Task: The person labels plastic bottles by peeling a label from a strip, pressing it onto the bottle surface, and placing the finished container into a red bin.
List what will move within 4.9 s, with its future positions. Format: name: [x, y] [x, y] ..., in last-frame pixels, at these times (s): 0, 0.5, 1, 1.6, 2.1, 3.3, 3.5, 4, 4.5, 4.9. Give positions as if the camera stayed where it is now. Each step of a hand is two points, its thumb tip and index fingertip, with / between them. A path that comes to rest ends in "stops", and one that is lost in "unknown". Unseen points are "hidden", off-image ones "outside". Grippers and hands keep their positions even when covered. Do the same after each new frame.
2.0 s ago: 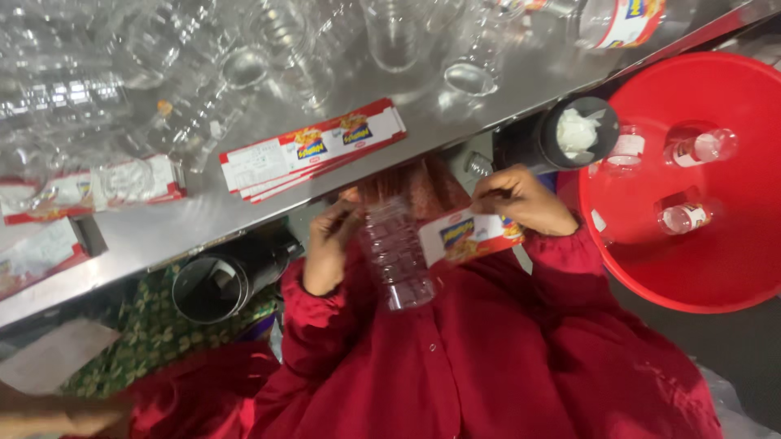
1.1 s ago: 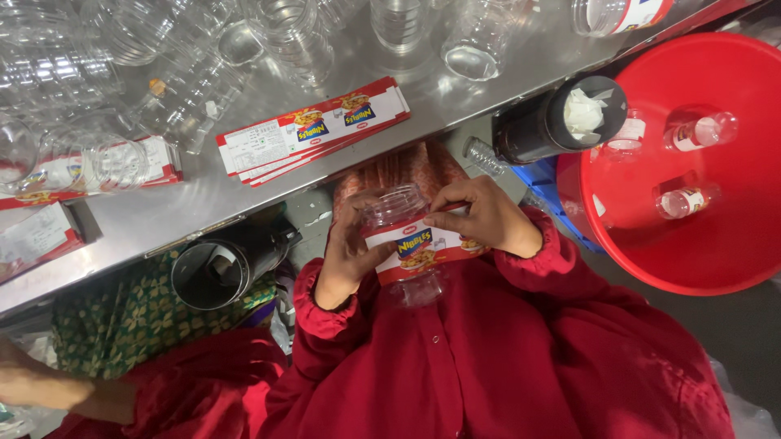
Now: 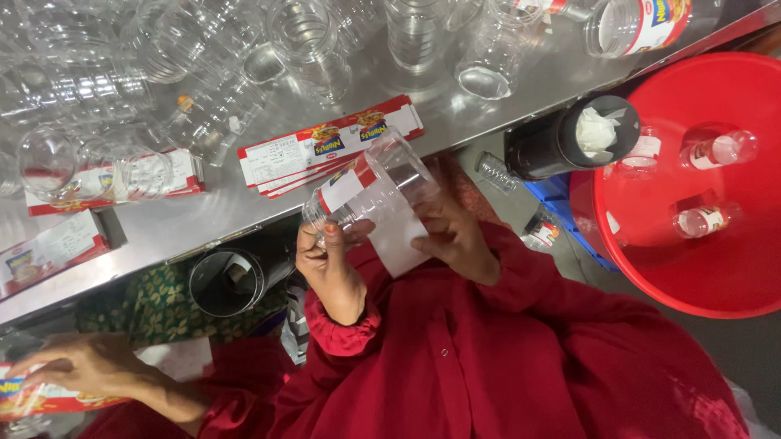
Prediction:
clear plastic jar: [370, 189] [391, 200] [385, 210] [472, 69] hidden hidden hidden hidden hidden hidden
red and white Nibbles label: [372, 207] [387, 204] [382, 213] [449, 66] hidden hidden hidden hidden hidden hidden
red and white Nibbles label: [330, 143] [330, 143] [330, 143] [330, 143] [330, 143] [363, 121] [404, 111] [401, 177] [465, 198] [388, 180]
left hand: [329, 223]/[336, 225] [365, 236]/[369, 238] [377, 240]/[371, 252] [323, 231]/[296, 223] [362, 177]/[331, 150] [331, 177]/[331, 160] [354, 195]/[346, 177] [393, 228]/[391, 215] [404, 232]/[397, 221] [348, 230]/[319, 203]
right hand: [413, 243]/[410, 211] [430, 225]/[414, 210] [413, 201]/[423, 148] [481, 109]/[512, 57] [453, 110]/[441, 89] [466, 79]/[464, 73] [482, 109]/[492, 81] [396, 226]/[396, 211] [443, 183]/[435, 195] [409, 239]/[400, 188]

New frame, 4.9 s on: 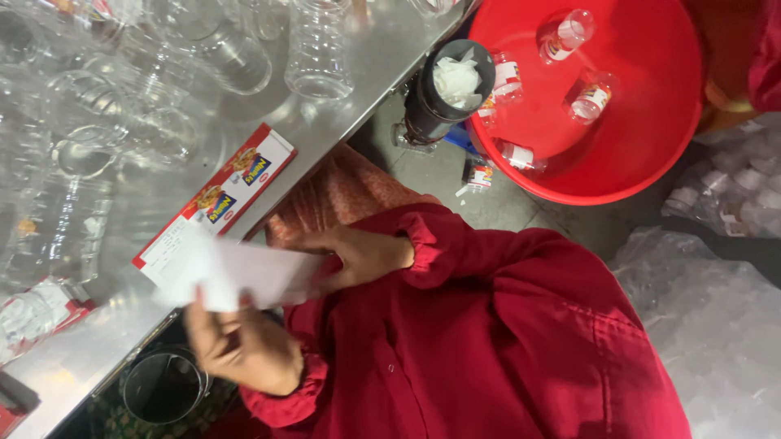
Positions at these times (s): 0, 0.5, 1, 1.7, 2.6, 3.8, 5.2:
clear plastic jar: [22, 317] [22, 317] [22, 317] [22, 317] [22, 317] [19, 355] [337, 279]
red and white Nibbles label: [238, 271] [262, 248] [255, 252] [271, 248] [292, 290] [314, 284] [328, 251]
white label backing paper: hidden hidden hidden [325, 260] [458, 88] hidden hidden
left hand: [252, 306]/[207, 296] [296, 293]/[245, 257] [303, 281]/[249, 257] [311, 285]/[266, 261] [287, 305]/[281, 271] outside [320, 300]/[247, 266]
right hand: [314, 289]/[283, 245] [321, 293]/[304, 262] [313, 276]/[300, 264] [322, 223]/[332, 237] [473, 77]/[461, 64] [343, 230]/[350, 231] [365, 198]/[362, 196]

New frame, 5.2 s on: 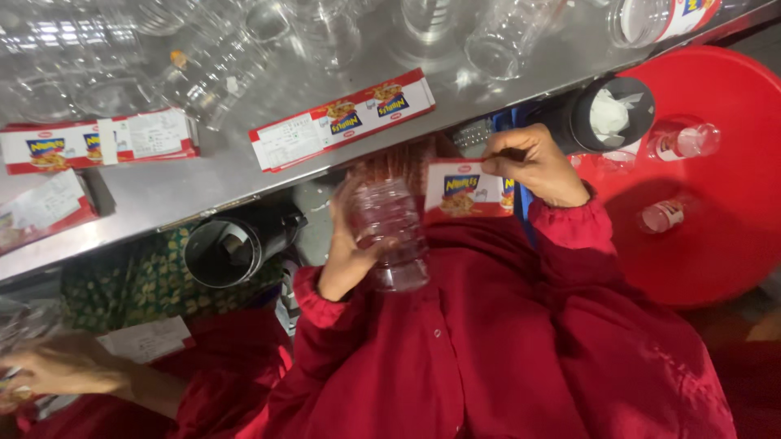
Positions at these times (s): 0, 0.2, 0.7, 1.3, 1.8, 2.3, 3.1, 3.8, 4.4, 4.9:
clear plastic jar: [390, 234] [395, 235] [393, 238] [396, 240] [398, 239] [370, 212] [376, 177] [384, 190] [443, 172] hidden
red and white Nibbles label: [470, 190] [452, 239] [408, 245] [410, 246] [400, 242] [344, 201] [373, 196] [375, 197] [426, 183] hidden
left hand: [393, 240]/[347, 177] [375, 229]/[359, 179] [382, 248]/[365, 198] [385, 246]/[367, 200] [386, 248]/[373, 202] [307, 217]/[316, 227] [335, 207]/[335, 211] [368, 222]/[361, 249] [305, 213]/[273, 203] [329, 195]/[306, 182]
right hand: [481, 169]/[479, 166] [460, 213]/[460, 205] [415, 224]/[420, 214] [416, 223]/[420, 213] [414, 215]/[424, 196] [410, 228]/[386, 188] [416, 231]/[396, 218] [406, 191]/[421, 147] [449, 203]/[425, 145] unknown

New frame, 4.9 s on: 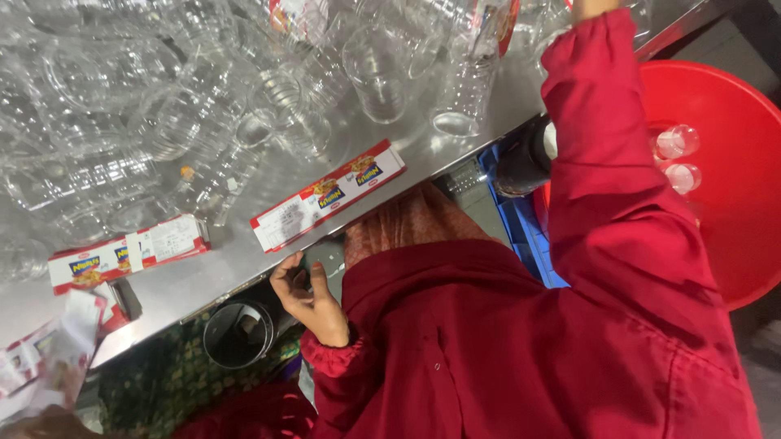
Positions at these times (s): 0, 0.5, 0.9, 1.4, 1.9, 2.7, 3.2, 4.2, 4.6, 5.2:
red and white Nibbles label: [328, 195] [328, 195] [328, 195] [321, 190] [333, 186] [373, 243] [377, 236] [351, 222] [342, 225] [302, 257]
left hand: [315, 266]/[293, 260] [326, 255]/[304, 241] [345, 202]/[311, 177] [329, 204]/[320, 189] [286, 219]/[282, 209] [373, 248]/[373, 239] [365, 251]/[355, 248] [368, 259]/[335, 218] [369, 254]/[329, 225] [275, 295]/[232, 271]

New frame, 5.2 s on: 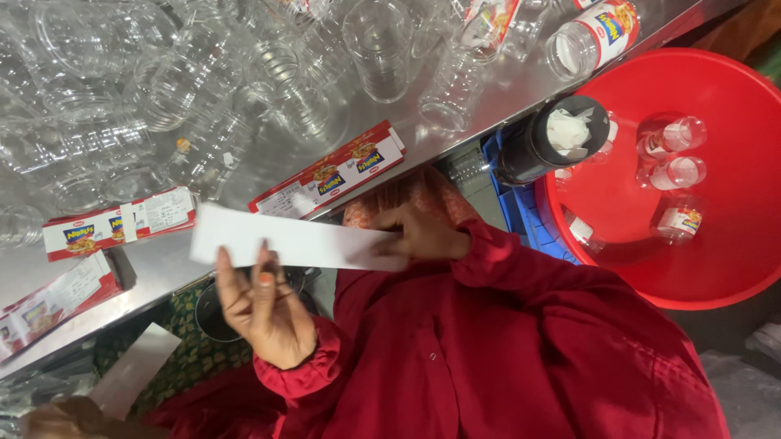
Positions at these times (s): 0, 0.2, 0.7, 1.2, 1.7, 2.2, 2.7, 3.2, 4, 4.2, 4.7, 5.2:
clear plastic jar: [454, 88] [454, 88] [454, 88] [422, 196] [429, 183] [429, 183] [437, 174] [444, 130] [446, 103] stops
red and white Nibbles label: [299, 240] [282, 248] [337, 211] [331, 208] [343, 206] [343, 211] [340, 212] [385, 230] [412, 196] [411, 189] [377, 196] [377, 205]
labeled clear plastic jar: [491, 22] [491, 22] [491, 22] [455, 119] [462, 87] [471, 57] stops
left hand: [271, 276]/[229, 250] [275, 265]/[206, 261] [367, 244]/[323, 202] [361, 234]/[318, 203] [361, 239]/[330, 205] [355, 245]/[330, 212] [354, 249]/[327, 212] [377, 262]/[378, 228] [404, 209]/[422, 186] [405, 212]/[409, 180] [393, 229]/[374, 202] [396, 246]/[377, 209]
right hand: [375, 255]/[367, 235] [375, 229]/[367, 213] [371, 249]/[378, 237] [407, 176]/[410, 162] [422, 147]/[421, 139] [439, 122]/[442, 115] [458, 182]/[461, 173] [455, 98]/[465, 104] [448, 132]/[443, 112] [451, 143]/[440, 100] [411, 239]/[410, 224] [408, 247]/[408, 230]

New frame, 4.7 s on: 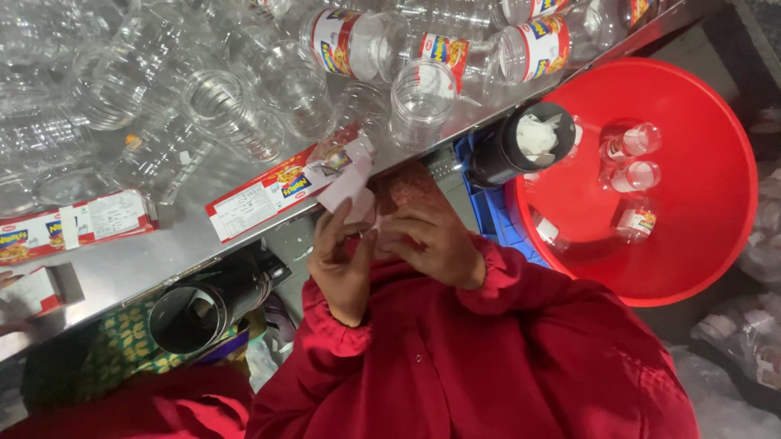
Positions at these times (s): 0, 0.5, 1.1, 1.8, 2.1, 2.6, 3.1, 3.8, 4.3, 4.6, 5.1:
clear plastic jar: [421, 105] [421, 105] [421, 105] [421, 105] [421, 105] [421, 105] [421, 105] [418, 93] [407, 238] [410, 254] [402, 265]
red and white Nibbles label: [354, 199] [354, 209] [353, 208] [342, 202] [340, 206] [394, 212] [417, 222] [529, 215] [492, 226] [446, 273] [418, 272]
white label backing paper: hidden hidden hidden [411, 226] [550, 127] hidden hidden hidden hidden hidden hidden
left hand: [370, 233]/[351, 205] [374, 251]/[354, 213] [377, 253]/[351, 212] [368, 252]/[334, 205] [345, 258]/[312, 208] [359, 248]/[361, 198] [386, 266]/[399, 223] [440, 125]/[413, 99] [394, 222]/[381, 188] [393, 253]/[384, 205] [397, 271]/[382, 222]
right hand: [389, 243]/[388, 228] [386, 251]/[386, 234] [392, 250]/[389, 237] [454, 189]/[448, 196] [559, 116]/[553, 120] [533, 145]/[526, 146] [451, 223]/[438, 203] [531, 191]/[525, 197] [501, 203]/[503, 203] [454, 249]/[457, 246] [428, 250]/[436, 245]

